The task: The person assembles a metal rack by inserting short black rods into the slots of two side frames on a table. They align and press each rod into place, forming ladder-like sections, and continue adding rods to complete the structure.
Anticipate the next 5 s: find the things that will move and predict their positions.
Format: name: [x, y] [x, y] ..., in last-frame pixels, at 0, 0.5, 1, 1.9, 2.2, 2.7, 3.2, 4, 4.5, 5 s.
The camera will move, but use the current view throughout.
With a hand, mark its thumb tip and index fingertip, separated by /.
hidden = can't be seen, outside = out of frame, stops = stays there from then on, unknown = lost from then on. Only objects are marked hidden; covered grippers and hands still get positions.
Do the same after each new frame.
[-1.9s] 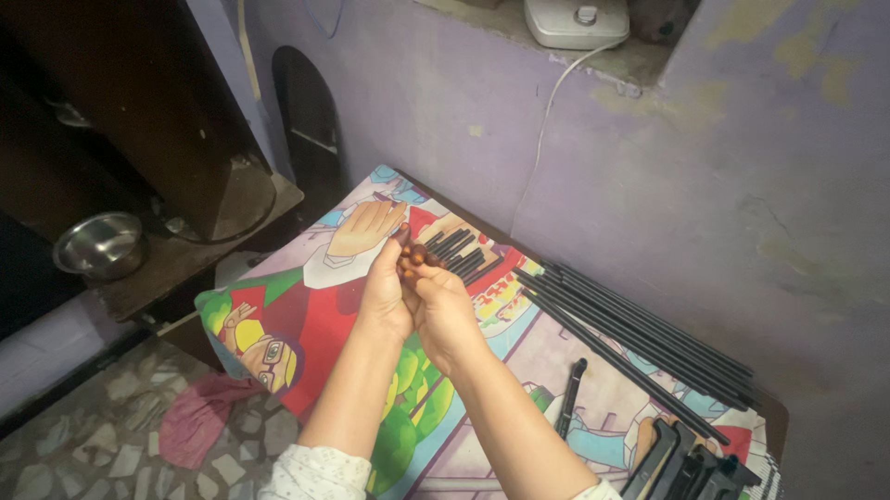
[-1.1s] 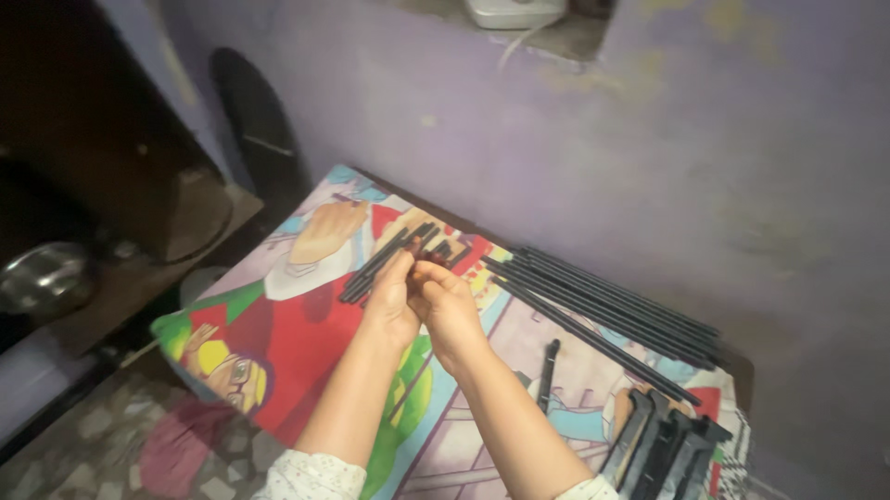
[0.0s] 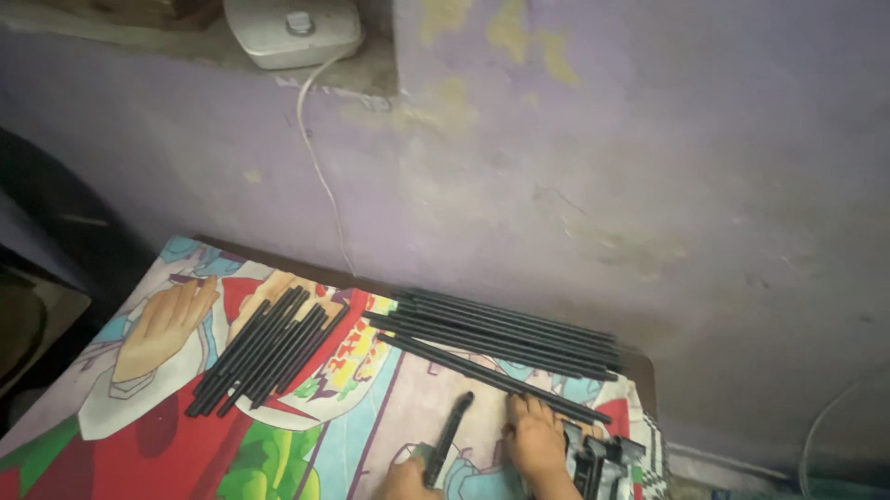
black plastic side frame: [434, 465] [317, 413] [297, 395] [318, 419] [310, 428] [313, 436] [298, 443] [295, 427] [323, 429] [310, 414]
long black rod: [494, 378] [473, 403] [465, 378] [486, 440] [485, 443] [496, 450] [510, 452] [486, 424] [507, 428] [496, 424]
left hand: [431, 493]/[429, 461] [342, 421]/[331, 411] [315, 383]/[319, 387] [337, 391]/[348, 397] [337, 392]/[346, 398] [346, 402]/[348, 406] [332, 402]/[331, 388] [325, 405]/[321, 395] [349, 408]/[343, 400] [334, 406]/[335, 402]
right hand: [509, 428]/[515, 390] [474, 411]/[480, 391] [471, 395]/[474, 368] [458, 430]/[453, 396] [464, 432]/[455, 392] [466, 437]/[458, 401] [470, 430]/[459, 397] [466, 474]/[462, 441] outside outside

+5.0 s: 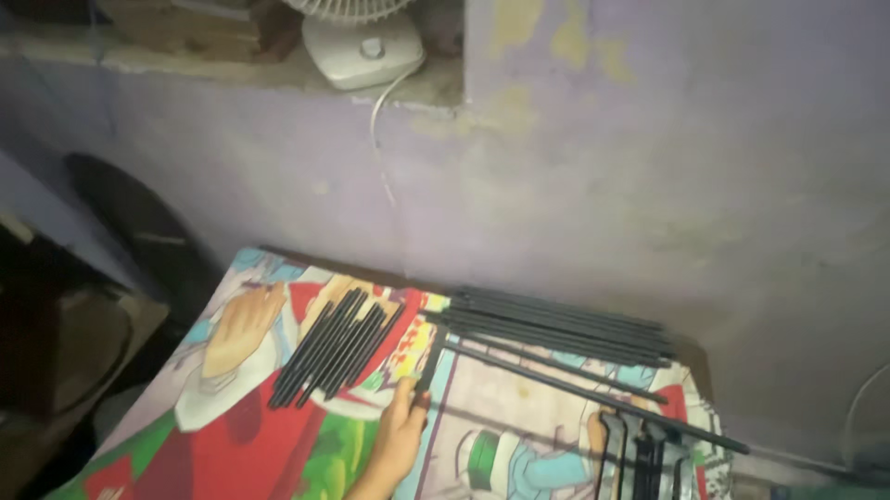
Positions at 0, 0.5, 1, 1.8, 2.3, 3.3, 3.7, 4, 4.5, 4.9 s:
black plastic side frame: [420, 400] [410, 392] [422, 385] [406, 385] [404, 387] [399, 373] [395, 370] [391, 370] stops
long black rod: [591, 397] [579, 321] [601, 325] [578, 294] [561, 333] [563, 297] [546, 286] [531, 269] [540, 250] [537, 260]
long black rod: [562, 367] [562, 367] [568, 367] [555, 383] [558, 386] [568, 355] [552, 338] [543, 320] [556, 303] [550, 314]
long black rod: hidden hidden hidden hidden hidden [561, 332] [542, 355] [523, 381] [540, 394] [549, 393]
left hand: [433, 395]/[431, 392] [411, 375]/[416, 380] [410, 366]/[424, 367] [394, 354]/[413, 371] [402, 359]/[410, 364] [386, 349]/[398, 350] [380, 344]/[393, 344] [377, 338]/[396, 343] [381, 343]/[389, 333] [375, 333]/[392, 338]
right hand: outside/[540, 478] [548, 425]/[540, 406] [541, 383]/[542, 358] [512, 390]/[504, 369] [514, 393]/[501, 372] [538, 347]/[532, 320] [523, 357]/[513, 339] [502, 387]/[487, 363] [492, 404]/[468, 378] [484, 406]/[469, 385]

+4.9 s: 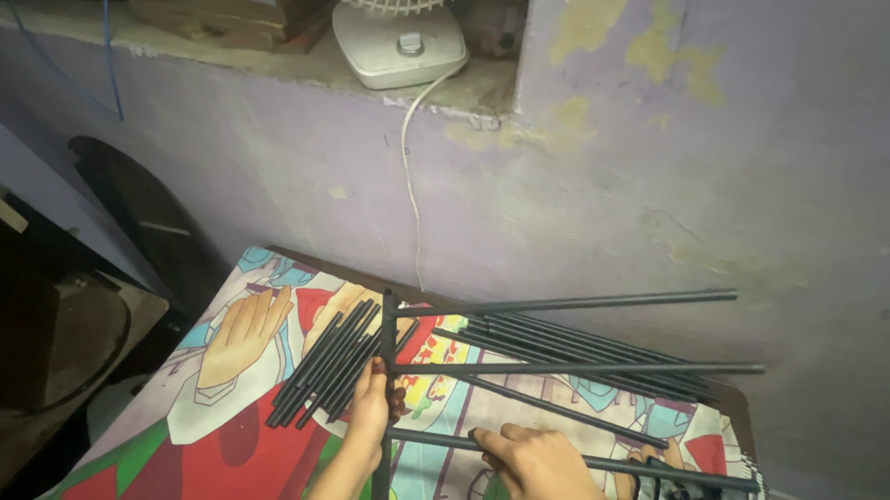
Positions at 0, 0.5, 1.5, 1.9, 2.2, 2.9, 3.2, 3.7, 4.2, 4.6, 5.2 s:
black plastic side frame: [387, 399] [382, 396] [365, 392] [359, 399] [363, 401] [373, 407] [367, 412] [295, 471] [295, 488] [342, 483] [342, 483]
long black rod: [565, 304] [569, 317] [532, 281] [537, 256] [550, 253] [554, 283] [541, 299] [436, 371] [424, 423] [436, 430] [436, 430]
long black rod: [577, 368] [568, 382] [543, 340] [552, 318] [565, 320] [564, 349] [548, 362] [439, 424] [419, 478] [446, 487] [446, 487]
long black rod: [570, 460] [559, 443] [538, 406] [546, 398] [562, 415] [559, 458] [540, 460] [448, 498] outside outside outside
long black rod: [556, 408] [556, 408] [524, 438] [537, 486] [545, 499] [587, 499] outside outside hidden hidden hidden
black plastic side frame: hidden hidden hidden hidden hidden hidden hidden outside outside outside [608, 495]
left hand: [379, 359]/[396, 367] [380, 361]/[392, 370] [359, 357]/[377, 365] [353, 350]/[373, 359] [355, 346]/[375, 363] [375, 345]/[391, 354] [368, 360]/[381, 363] [285, 426]/[301, 447] [300, 444]/[300, 445] [437, 460]/[436, 442] outside/[602, 460]
right hand: [496, 464]/[481, 437] [476, 449]/[466, 433] [518, 446]/[507, 425] [520, 497]/[501, 464] outside/[498, 474] outside/[466, 482] outside/[455, 496] outside/[601, 497] outside outside/[610, 496] outside/[621, 487]

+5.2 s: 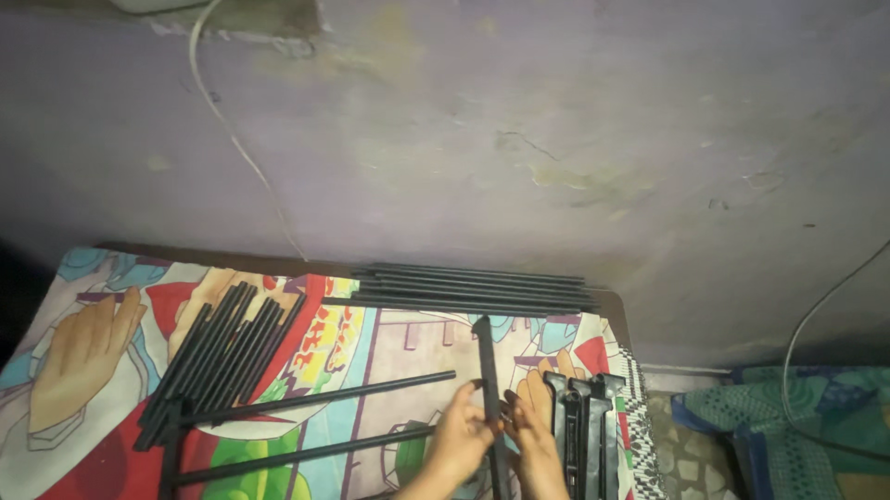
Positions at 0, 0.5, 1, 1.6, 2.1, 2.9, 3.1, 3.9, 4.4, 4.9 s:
long black rod: [320, 397] [323, 398] [340, 395] stops
long black rod: [314, 453] [314, 453] [314, 453] [314, 453] [314, 453] [314, 453] [340, 451] [345, 442] stops
black plastic side frame: [492, 414] [496, 422] [498, 434] [500, 434] [497, 434] [494, 438] [495, 442] stops
left hand: [497, 425]/[484, 384] [444, 392]/[445, 372] [454, 384]/[460, 369] [455, 379]/[465, 369] [454, 378]/[463, 372] [462, 387]/[462, 366] [453, 436]/[454, 419] [451, 427]/[458, 418] [458, 424]/[465, 414] [470, 481]/[468, 471]
right hand: [515, 422]/[510, 401] [493, 419]/[497, 400] [493, 422]/[494, 395] [500, 428]/[497, 394] [491, 428]/[495, 393] [485, 424]/[490, 393] [489, 423]/[493, 398] [496, 424]/[494, 396] [497, 419]/[493, 395] [499, 433]/[500, 407]

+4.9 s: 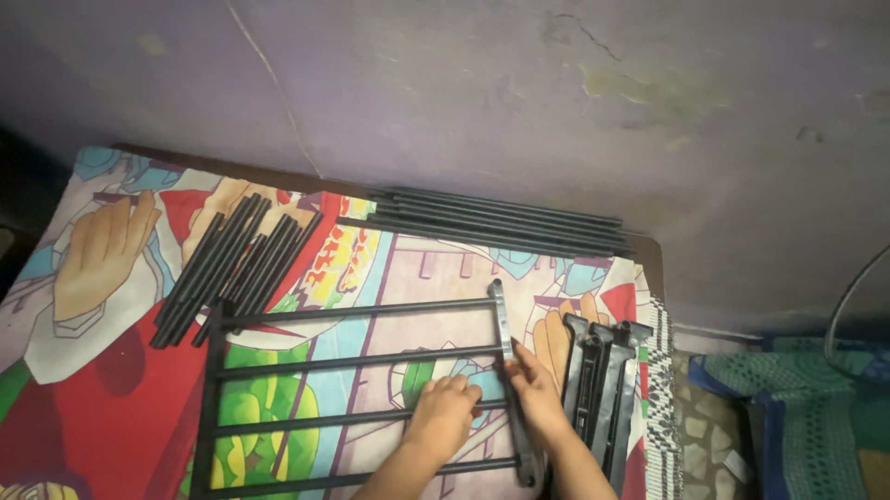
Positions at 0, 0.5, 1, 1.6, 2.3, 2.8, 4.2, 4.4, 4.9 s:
black plastic side frame: [209, 404] [189, 403] [185, 441] [193, 416] [193, 416] [193, 416] [193, 416] [193, 416] [189, 389]
long black rod: [362, 311] [336, 299] [323, 314] [327, 299] [327, 299] [327, 299] [327, 299] [327, 299] [331, 281]
long black rod: [360, 361] [341, 349] [334, 365] [337, 347] [337, 347] [337, 347] [337, 347] [337, 347] [340, 329]
long black rod: [359, 418] [344, 405] [346, 423] [349, 405] [348, 401] [349, 404] [353, 394] [353, 394] [353, 383]
long black rod: [359, 479] [347, 465] [356, 484] [357, 466] [357, 466] [357, 466] [362, 450] [366, 448] [360, 442]
black plastic side frame: [510, 381] [493, 355] [496, 351] [494, 340] [494, 334] [496, 338] [495, 328] [499, 326] [502, 324]
left hand: [476, 412]/[476, 403] [454, 395]/[461, 382] [460, 395]/[466, 386] [458, 382]/[467, 368] [458, 374]/[471, 360] [478, 391]/[482, 371] [482, 422]/[484, 411] [486, 420]/[485, 411] [498, 413]/[493, 406]
right hand: [510, 371]/[514, 346] [501, 397]/[505, 371] [502, 384]/[509, 360] [502, 373]/[510, 350] [502, 370]/[509, 349] [502, 372]/[502, 349] [514, 368]/[502, 348] [518, 366]/[510, 350] [521, 363]/[509, 347]

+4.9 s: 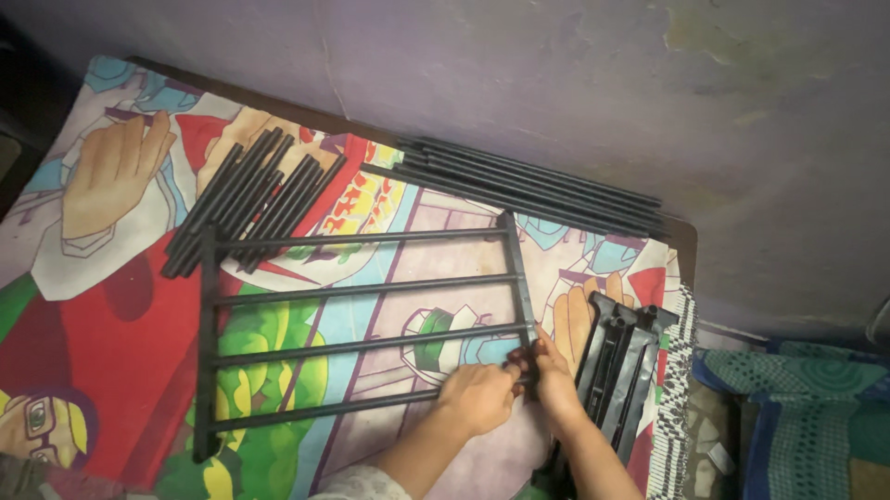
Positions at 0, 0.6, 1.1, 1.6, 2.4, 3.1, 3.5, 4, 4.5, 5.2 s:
black plastic side frame: [207, 335] [215, 333] [250, 309] [273, 291] [277, 294] [284, 294] [282, 287] stops
long black rod: [362, 237] [366, 239] [421, 249] [441, 244] [445, 258] [451, 256] [449, 251] stops
long black rod: [366, 289] [370, 289] [411, 302] [427, 294] [427, 302] [434, 300] [433, 294] [418, 286] stops
long black rod: [370, 344] [377, 338] [403, 354] [417, 347] [408, 356] [414, 355] [415, 348] [402, 342] stops
long black rod: [373, 404] [382, 390] [394, 408] [405, 398] [383, 412] [375, 409] [388, 405] hidden hidden hidden
black plastic side frame: [523, 301] [518, 297] [554, 349] [561, 353] [562, 371] [569, 373] [566, 366] [569, 350] stops
bunch of short black rods: [282, 207] [282, 207] [282, 207] [282, 207] [282, 207] [282, 207] [282, 207] [284, 200] [279, 203] [473, 265]
left hand: [514, 390]/[509, 382] [266, 325]/[215, 304] [251, 297]/[255, 297] [273, 291]/[275, 270] [289, 265]/[280, 259] [298, 268]/[294, 258] [293, 271]/[290, 268] [289, 246]/[266, 209] [294, 227]/[273, 206] [472, 308]/[474, 308]
right hand: [540, 342]/[527, 325] [532, 335]/[531, 320] [551, 387]/[554, 370] [552, 385]/[567, 372] [561, 356]/[574, 346] [579, 352]/[584, 332] [575, 360]/[577, 353] [558, 353]/[581, 331] [472, 342]/[486, 321] [529, 315]/[527, 307]

